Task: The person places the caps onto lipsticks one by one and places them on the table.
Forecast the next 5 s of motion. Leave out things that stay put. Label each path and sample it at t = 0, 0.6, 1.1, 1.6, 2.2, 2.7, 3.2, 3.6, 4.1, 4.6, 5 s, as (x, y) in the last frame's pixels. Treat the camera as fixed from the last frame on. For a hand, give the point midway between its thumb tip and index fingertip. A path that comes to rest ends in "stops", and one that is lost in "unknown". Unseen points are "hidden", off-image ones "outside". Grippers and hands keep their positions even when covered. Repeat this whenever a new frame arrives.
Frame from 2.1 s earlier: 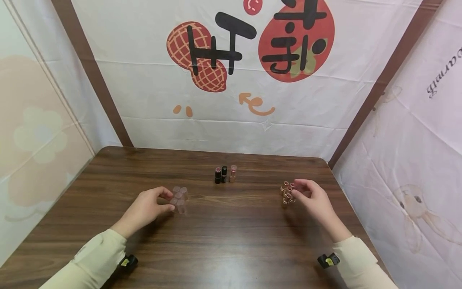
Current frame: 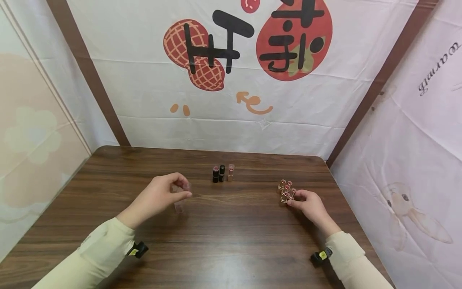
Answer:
clear lipstick cap: (186, 186) (190, 185) (204, 178) (215, 170) (227, 167) (224, 168) (223, 172) (225, 174) (228, 178) (237, 164) (242, 162)
gold lipstick tube: (292, 195) (300, 181) (279, 175) (252, 180) (230, 182) (224, 182) (224, 180) (225, 182) (228, 184) (236, 171) (241, 168)
left hand: (182, 190) (185, 189) (198, 182) (208, 174) (219, 171) (216, 172) (217, 173) (218, 176) (221, 180) (208, 183) (195, 196)
right hand: (280, 199) (287, 187) (267, 182) (241, 186) (219, 188) (213, 188) (212, 185) (213, 186) (215, 189) (224, 176) (228, 172)

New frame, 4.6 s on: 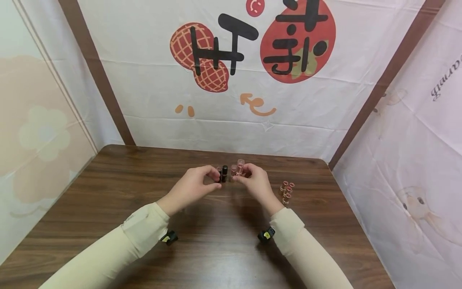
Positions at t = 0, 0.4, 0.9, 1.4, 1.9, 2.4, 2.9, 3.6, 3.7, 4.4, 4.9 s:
left hand: (212, 182) (199, 194) (186, 200) (187, 200) (181, 199) (169, 194) (164, 187) (169, 187) stops
right hand: (227, 176) (231, 172) (230, 177) (231, 179) (234, 174) (247, 173) (268, 175) (285, 181) (287, 181) (290, 183) (283, 188)

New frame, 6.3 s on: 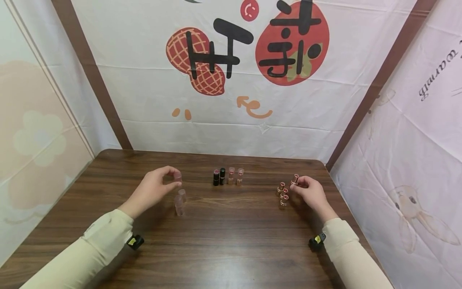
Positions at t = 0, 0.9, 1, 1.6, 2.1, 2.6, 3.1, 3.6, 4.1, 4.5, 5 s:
clear lipstick cap: (178, 177) (191, 170) (193, 168) (215, 164) (218, 167) (217, 171) (217, 173) (218, 175) (218, 172) (218, 176) (215, 182)
gold lipstick tube: (295, 181) (261, 173) (256, 175) (228, 183) (219, 182) (218, 179) (218, 180) (218, 182) (218, 179) (218, 183) (215, 188)
left hand: (171, 180) (185, 173) (187, 172) (210, 167) (212, 169) (211, 173) (210, 175) (211, 177) (205, 173) (190, 180) (173, 191)
right hand: (284, 185) (250, 177) (245, 179) (217, 187) (208, 186) (206, 182) (206, 182) (206, 185) (208, 183) (208, 186) (206, 189)

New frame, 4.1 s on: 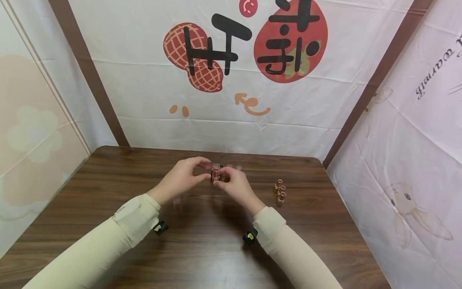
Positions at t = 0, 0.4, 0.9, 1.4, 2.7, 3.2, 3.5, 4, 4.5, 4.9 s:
clear lipstick cap: (216, 169) (216, 173) (213, 179) stops
gold lipstick tube: (216, 177) (216, 180) (213, 185) stops
left hand: (202, 170) (187, 177) (170, 188) (169, 195) (168, 193) (170, 185) (168, 184) (166, 186) (170, 200) (171, 204)
right hand: (205, 180) (206, 183) (203, 186) (204, 187) (249, 177) (257, 174) (263, 173) (274, 175) (276, 179) (274, 181)

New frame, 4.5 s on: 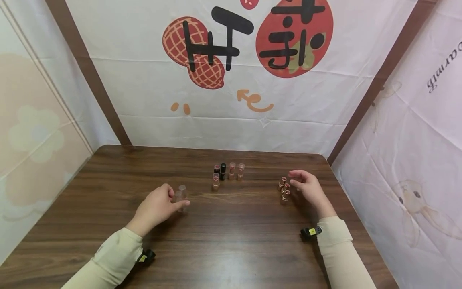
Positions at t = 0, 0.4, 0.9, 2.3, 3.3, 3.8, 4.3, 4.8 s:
clear lipstick cap: (180, 206) (180, 206) (178, 204) (178, 201) (186, 189) (199, 195) (207, 201) (212, 207)
gold lipstick tube: (284, 181) (284, 181) (283, 183) (293, 175) (259, 177) (231, 201) (218, 215) (216, 217)
left hand: (172, 200) (173, 204) (171, 207) (168, 204) (181, 193) (194, 199) (201, 202) (207, 209)
right hand: (280, 177) (277, 179) (274, 183) (281, 179) (247, 183) (221, 205) (208, 218) (206, 220)

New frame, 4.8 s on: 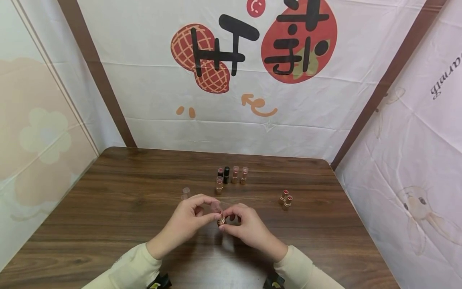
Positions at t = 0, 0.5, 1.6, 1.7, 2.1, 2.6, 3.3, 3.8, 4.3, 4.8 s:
clear lipstick cap: (217, 209) (219, 211) (218, 210) (219, 211) (220, 210) (232, 183) stops
gold lipstick tube: (221, 219) (221, 219) (220, 218) (221, 218) (220, 217) (231, 191) (228, 186) stops
left hand: (211, 211) (213, 214) (212, 213) (213, 214) (214, 213) (199, 197) (174, 185) (173, 195) stops
right hand: (210, 222) (209, 221) (210, 219) (209, 220) (210, 219) (220, 194) (219, 186) (219, 188) (220, 186) (234, 179)

